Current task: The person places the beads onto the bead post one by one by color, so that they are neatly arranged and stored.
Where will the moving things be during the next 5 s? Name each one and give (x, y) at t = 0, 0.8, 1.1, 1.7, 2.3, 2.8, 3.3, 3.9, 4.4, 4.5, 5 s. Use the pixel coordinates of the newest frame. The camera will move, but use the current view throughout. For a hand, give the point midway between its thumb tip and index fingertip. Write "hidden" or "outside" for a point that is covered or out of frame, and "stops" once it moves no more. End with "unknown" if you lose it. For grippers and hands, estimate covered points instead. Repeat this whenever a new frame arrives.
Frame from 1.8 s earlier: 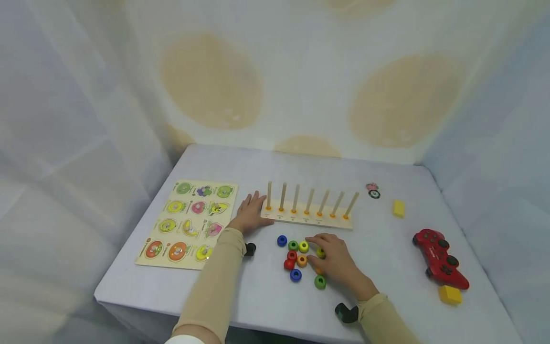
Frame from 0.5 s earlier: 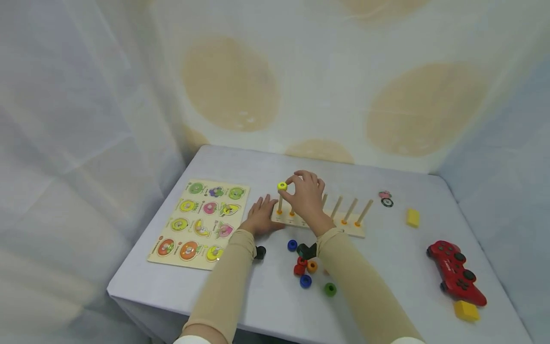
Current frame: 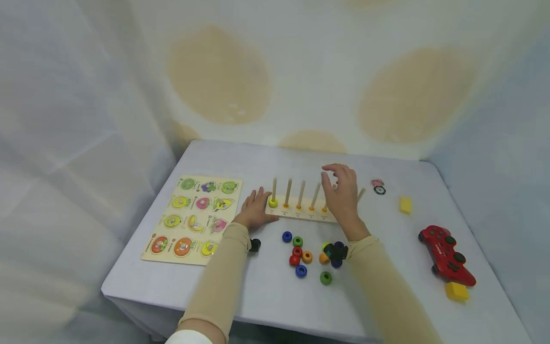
yellow bead: (326, 247) (326, 247) (328, 246) (289, 179) (273, 198) stops
red bead: (297, 252) (297, 252) (297, 252) (297, 252) (297, 252) (297, 252) (297, 252) (300, 236) (295, 177) (291, 178) (286, 203)
right hand: (322, 173) (327, 247) (328, 247) (292, 184) (283, 176) (306, 213) (297, 252) (300, 237) (296, 180) stops

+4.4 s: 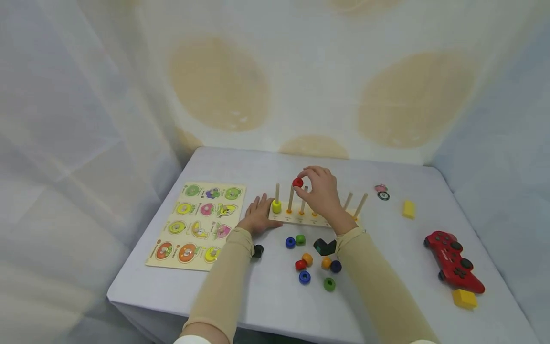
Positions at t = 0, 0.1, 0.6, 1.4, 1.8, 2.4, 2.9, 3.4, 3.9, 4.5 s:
red bead: (297, 183) (294, 183) (289, 209) stops
red bead: (301, 266) (301, 266) (301, 266) (301, 266) (302, 255) (294, 184) (294, 183) (290, 204) stops
right hand: (299, 185) (295, 185) (295, 184) (297, 259) (301, 255) (295, 182) (292, 182) (311, 183) (332, 226) (346, 250)

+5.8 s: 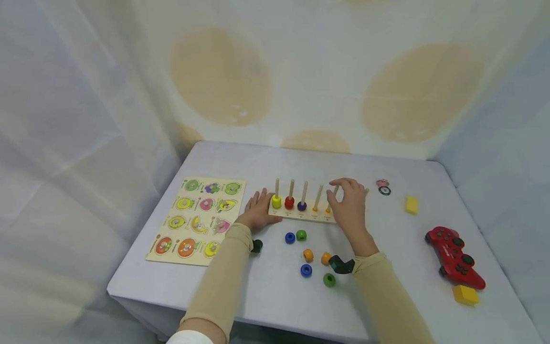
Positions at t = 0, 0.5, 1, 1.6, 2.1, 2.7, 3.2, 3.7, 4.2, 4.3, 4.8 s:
dark purple bead: (335, 261) (335, 261) (335, 261) (324, 198) (308, 180) (303, 200) stops
green bead: (301, 235) (301, 235) (301, 235) (301, 235) (301, 235) (301, 235) (301, 235) (301, 232) (302, 237) (303, 234) (326, 181)
right hand: (329, 190) (350, 243) (335, 261) (325, 200) (309, 181) (310, 183) (302, 216) (298, 233) (304, 235) (305, 232) (326, 182)

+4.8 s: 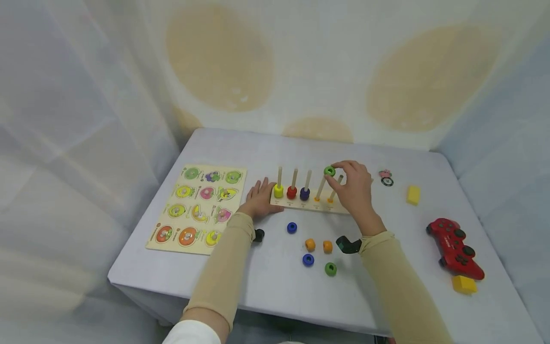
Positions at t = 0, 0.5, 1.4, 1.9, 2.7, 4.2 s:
green bead: (329, 172) (324, 177) (317, 198) stops
green bead: (330, 269) (330, 269) (330, 269) (331, 275) (334, 254) (319, 193)
right hand: (330, 173) (327, 173) (333, 257) (334, 269) (334, 254) (323, 187)

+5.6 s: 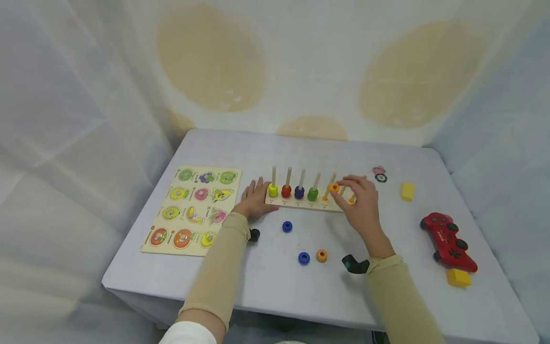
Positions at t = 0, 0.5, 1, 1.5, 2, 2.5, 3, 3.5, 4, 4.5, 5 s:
orange bead: (333, 188) (336, 174) (325, 198) stops
orange bead: (321, 255) (321, 255) (321, 255) (321, 255) (321, 253) (338, 193) (337, 173) (326, 193) stops
blue bead: (303, 258) (303, 258) (303, 258) (303, 258) (303, 258) (303, 258) (303, 258) (303, 258) (303, 258) (304, 257) (360, 190)
right hand: (333, 192) (339, 175) (341, 174) (324, 236) (323, 254) (338, 197) (338, 174) (339, 174) (308, 252) (308, 258) (361, 194)

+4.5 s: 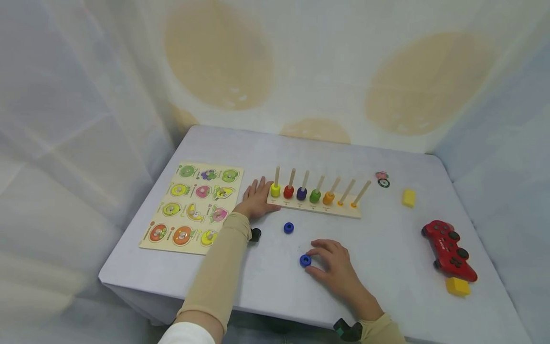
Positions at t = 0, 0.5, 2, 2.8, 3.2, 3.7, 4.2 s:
blue bead: (305, 260) (364, 194) (341, 202) stops
blue bead: (289, 227) (289, 227) (289, 227) (301, 224) (359, 186) (355, 178) hidden
right hand: (309, 261) (364, 199) (291, 226) (303, 223) (359, 189) (358, 179) unknown

